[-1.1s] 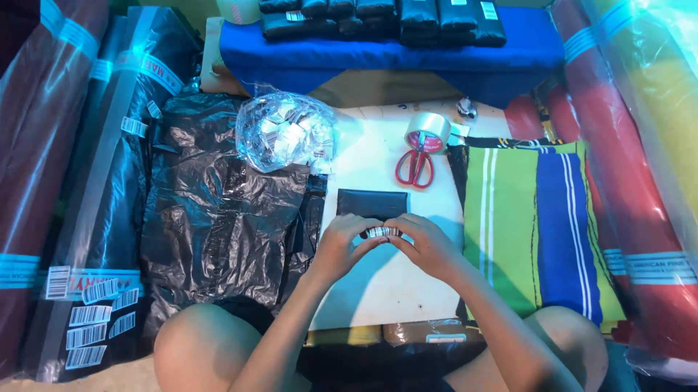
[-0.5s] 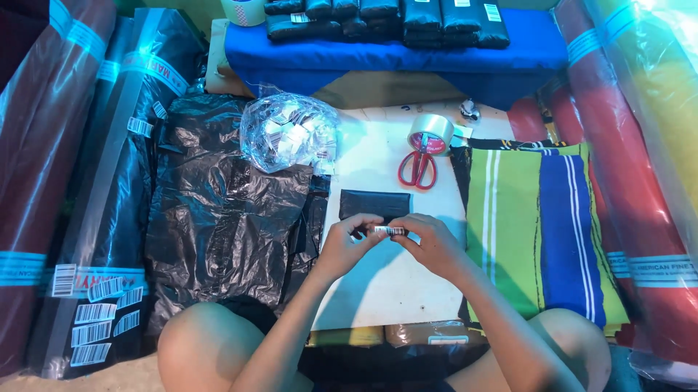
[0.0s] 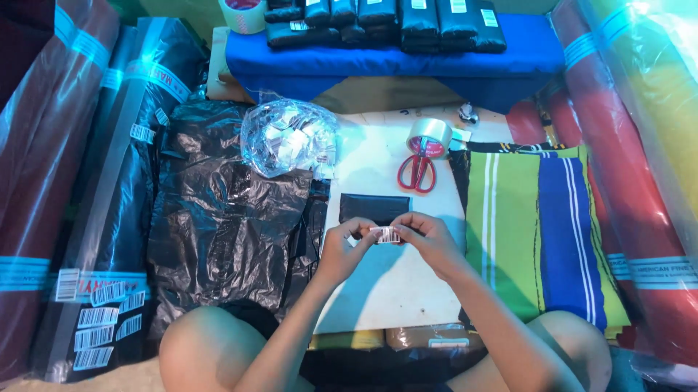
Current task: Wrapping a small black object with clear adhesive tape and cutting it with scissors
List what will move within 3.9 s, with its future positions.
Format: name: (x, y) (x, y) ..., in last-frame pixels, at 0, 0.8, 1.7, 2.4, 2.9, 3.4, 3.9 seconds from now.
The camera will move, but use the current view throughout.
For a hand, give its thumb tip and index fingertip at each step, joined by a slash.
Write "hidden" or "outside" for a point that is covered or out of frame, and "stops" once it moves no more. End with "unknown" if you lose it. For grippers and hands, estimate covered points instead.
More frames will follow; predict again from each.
small white barcode sticker: (385, 234) (383, 232) (389, 216) (385, 216) (378, 219) stops
left hand: (377, 232)/(378, 233) (374, 224)/(372, 234) (361, 208)/(362, 227) (367, 217)/(371, 215) (365, 219)/(370, 219) (366, 218)/(372, 223) (375, 228)/(374, 226)
right hand: (396, 226)/(392, 227) (396, 225)/(390, 223) (407, 211)/(401, 213) (402, 208)/(398, 213) (390, 218)/(391, 211) (386, 229)/(391, 226) (388, 219)/(390, 208)

